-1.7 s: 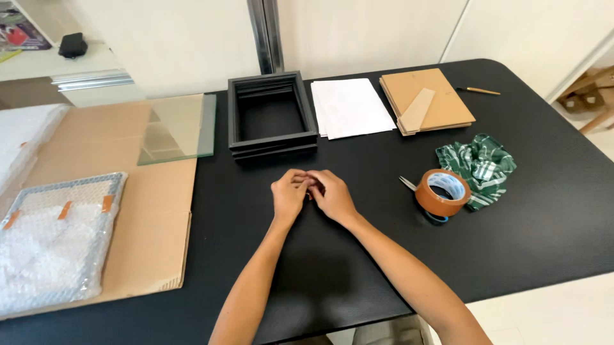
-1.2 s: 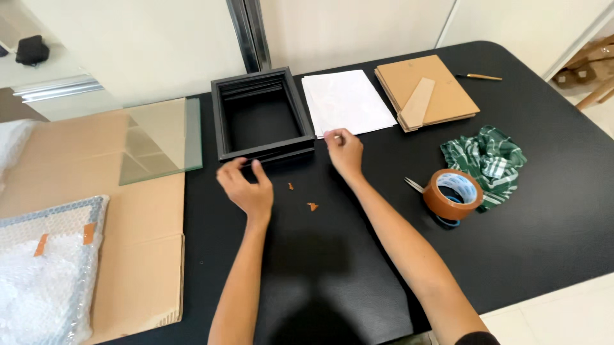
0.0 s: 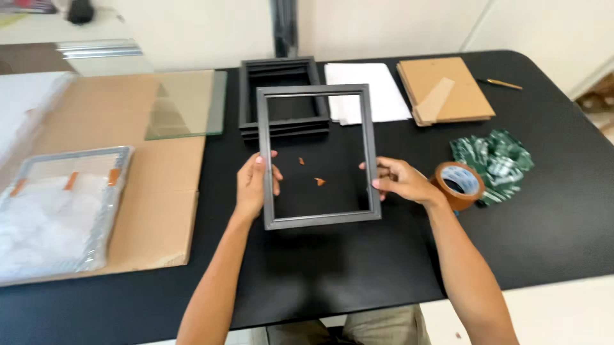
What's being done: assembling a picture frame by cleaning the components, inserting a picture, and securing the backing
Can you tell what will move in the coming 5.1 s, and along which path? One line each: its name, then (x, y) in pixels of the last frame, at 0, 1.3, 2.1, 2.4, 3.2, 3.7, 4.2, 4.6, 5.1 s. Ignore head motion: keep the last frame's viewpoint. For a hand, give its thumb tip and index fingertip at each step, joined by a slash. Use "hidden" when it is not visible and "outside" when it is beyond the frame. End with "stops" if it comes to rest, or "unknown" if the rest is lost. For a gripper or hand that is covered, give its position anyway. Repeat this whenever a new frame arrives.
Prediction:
black picture frame: (319, 156) (388, 203) (340, 148) (319, 141) (349, 167) (350, 156) (381, 119) (372, 124) (370, 132)
green plaid cloth: (493, 163) (410, 155) (296, 170) (299, 204) (392, 121) (400, 129) (354, 106) (304, 115) (315, 82)
left hand: (259, 157)/(277, 153) (334, 185)/(348, 187) (282, 176)/(293, 169) (269, 168)/(283, 163) (293, 169)/(310, 169) (288, 166)/(306, 166) (339, 187)/(351, 159) (337, 195)/(339, 193) (331, 195)/(335, 181)
right hand: (373, 184)/(363, 169) (417, 148)/(411, 132) (317, 194)/(308, 180) (329, 228)/(311, 217) (399, 121)/(408, 103) (420, 112)/(416, 110) (361, 119)/(379, 95) (322, 126)/(322, 106) (331, 84)/(321, 68)

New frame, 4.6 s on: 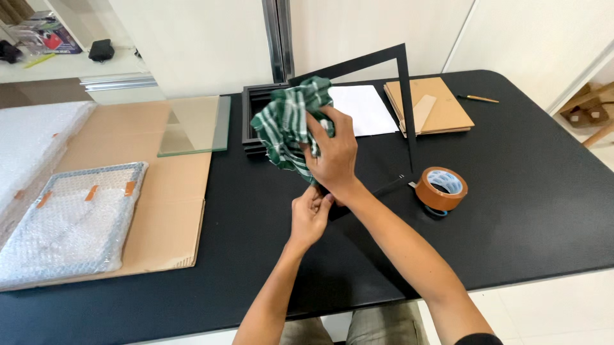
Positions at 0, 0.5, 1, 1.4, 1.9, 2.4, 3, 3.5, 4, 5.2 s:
black picture frame: (353, 132) (349, 137) (305, 121) (318, 123) (308, 133) (313, 129) (312, 190) (309, 197) stops
green plaid cloth: (291, 125) (301, 96) (358, 137) (300, 183) (396, 110) (382, 163) stops
orange tape scrap: (313, 188) (313, 188) (313, 188) (313, 188) (313, 188) (313, 188) (313, 188) (313, 188) (307, 186) (384, 163)
left hand: (325, 197)/(327, 196) (317, 195)/(321, 183) (294, 185)/(296, 173) (304, 193)/(306, 181) (292, 191)/(295, 177) (317, 201)/(314, 184) (267, 192)/(257, 182) (263, 197)/(260, 193) (262, 197)/(259, 192) (381, 169)/(385, 160)
right hand: (305, 131)/(303, 113) (313, 96)/(303, 83) (365, 149)/(371, 131) (311, 199)/(300, 187) (405, 113)/(420, 94) (332, 164)/(331, 141) (354, 169)/(344, 168) (345, 177)/(348, 174) (311, 186)/(311, 186) (384, 162)/(382, 172)

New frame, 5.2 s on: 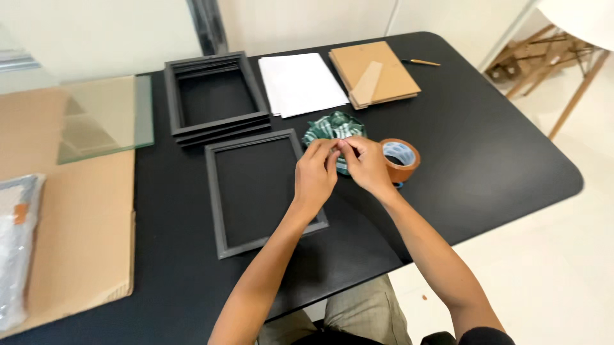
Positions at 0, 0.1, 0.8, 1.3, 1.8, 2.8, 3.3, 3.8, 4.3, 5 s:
green plaid cloth: (335, 134) (335, 134) (335, 134) (335, 134) (335, 134) (335, 134) (335, 134) (335, 134) (335, 134) (343, 110)
clear glass pane: (106, 118) (106, 118) (106, 118) (106, 118) (106, 118) (106, 118) (110, 120) (106, 118) (230, 102) (272, 139)
orange tape scrap: (339, 144) (367, 147) hidden hidden (422, 135) stops
left hand: (336, 152)/(340, 141) (364, 151)/(369, 139) (427, 169)/(435, 156) (395, 166)/(404, 144) (230, 164)/(228, 155) (132, 153)/(134, 150) (129, 153)/(130, 147) (115, 148)/(92, 138) (200, 129)/(205, 118) (253, 166)/(250, 158)
right hand: (339, 142)/(338, 154) (368, 144)/(363, 147) (442, 145)/(439, 152) (412, 138)/(409, 130) (241, 146)/(244, 149) (141, 141)/(157, 133) (141, 141)/(157, 142) (148, 136)/(147, 138) (280, 130)/(280, 131) (346, 111)/(354, 96)

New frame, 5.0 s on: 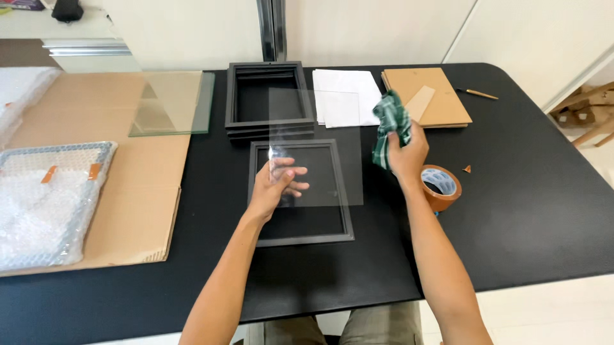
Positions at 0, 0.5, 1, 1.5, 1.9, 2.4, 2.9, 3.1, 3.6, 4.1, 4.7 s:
green plaid cloth: (390, 129) (376, 126) (384, 137) (347, 155) (348, 157) (368, 155) (366, 150) (363, 153) (347, 163) (369, 154) (379, 154)
clear glass pane: (315, 147) (337, 164) (322, 124) (292, 127) (295, 127) (315, 139) (314, 119) (326, 106) (316, 126) (337, 133) (332, 147)
left hand: (293, 169)/(292, 161) (307, 186)/(310, 176) (303, 192)/(308, 148) (296, 165)/(282, 144) (281, 164)/(272, 140) (294, 174)/(293, 148) (264, 181)/(299, 148) (329, 176)/(312, 144) (297, 171)/(298, 152) (312, 177)/(316, 159) (305, 184)/(313, 169)
right hand: (394, 131)/(404, 117) (377, 129)/(383, 124) (385, 134)/(387, 134) (346, 155)/(352, 151) (350, 160)/(356, 152) (369, 156)/(372, 148) (365, 147)/(366, 147) (361, 155)/(368, 150) (345, 167)/(350, 157) (369, 154)/(375, 145) (382, 151)/(385, 146)

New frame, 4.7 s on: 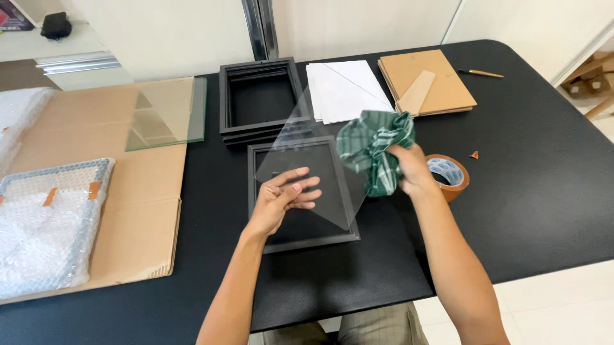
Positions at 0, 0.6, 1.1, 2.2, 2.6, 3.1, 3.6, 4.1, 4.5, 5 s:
green plaid cloth: (375, 149) (380, 151) (386, 162) (307, 163) (319, 154) (326, 139) (362, 124) (367, 151) (376, 145) (286, 161)
clear glass pane: (326, 146) (317, 144) (333, 170) (329, 161) (329, 165) (298, 148) (292, 144) (329, 152) (336, 140) (279, 112)
left hand: (301, 186)/(308, 170) (284, 178)/(274, 149) (287, 190)/(290, 162) (291, 180)/(288, 159) (297, 183)/(295, 158) (274, 173)/(268, 145) (267, 171)/(261, 141) (278, 172)/(267, 142) (332, 197)/(332, 161) (292, 185)/(290, 165)
right hand: (378, 146)/(381, 140) (386, 152)/(388, 141) (394, 160)/(393, 148) (329, 177)/(317, 164) (338, 172)/(328, 159) (344, 158)/(335, 145) (373, 136)/(368, 119) (386, 129)/(383, 128) (395, 128)/(385, 134) (309, 209)/(282, 166)

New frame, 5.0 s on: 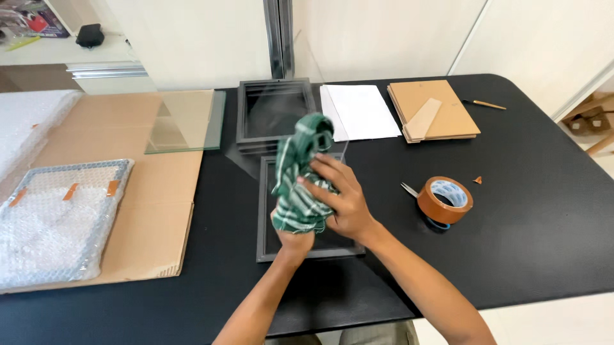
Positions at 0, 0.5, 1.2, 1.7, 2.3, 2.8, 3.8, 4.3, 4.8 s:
green plaid cloth: (304, 174) (277, 158) (305, 191) (303, 200) (399, 180) stops
clear glass pane: (297, 129) (322, 171) (316, 166) (325, 181) (308, 174) (310, 188) (308, 199) (308, 201) (308, 205)
left hand: (304, 199)/(303, 180) (286, 190)/(306, 175) (273, 185)/(293, 186) (277, 184)/(297, 187) (260, 174)/(285, 172) (271, 183)/(273, 180) (265, 191)/(267, 186) stops
right hand: (322, 223)/(298, 180) (290, 175)/(272, 163) (315, 213)/(301, 202) (329, 218)/(304, 211) (368, 165)/(365, 158) (349, 181)/(346, 170) (346, 190)/(343, 183) (344, 192)/(341, 185) (342, 198)/(347, 190)

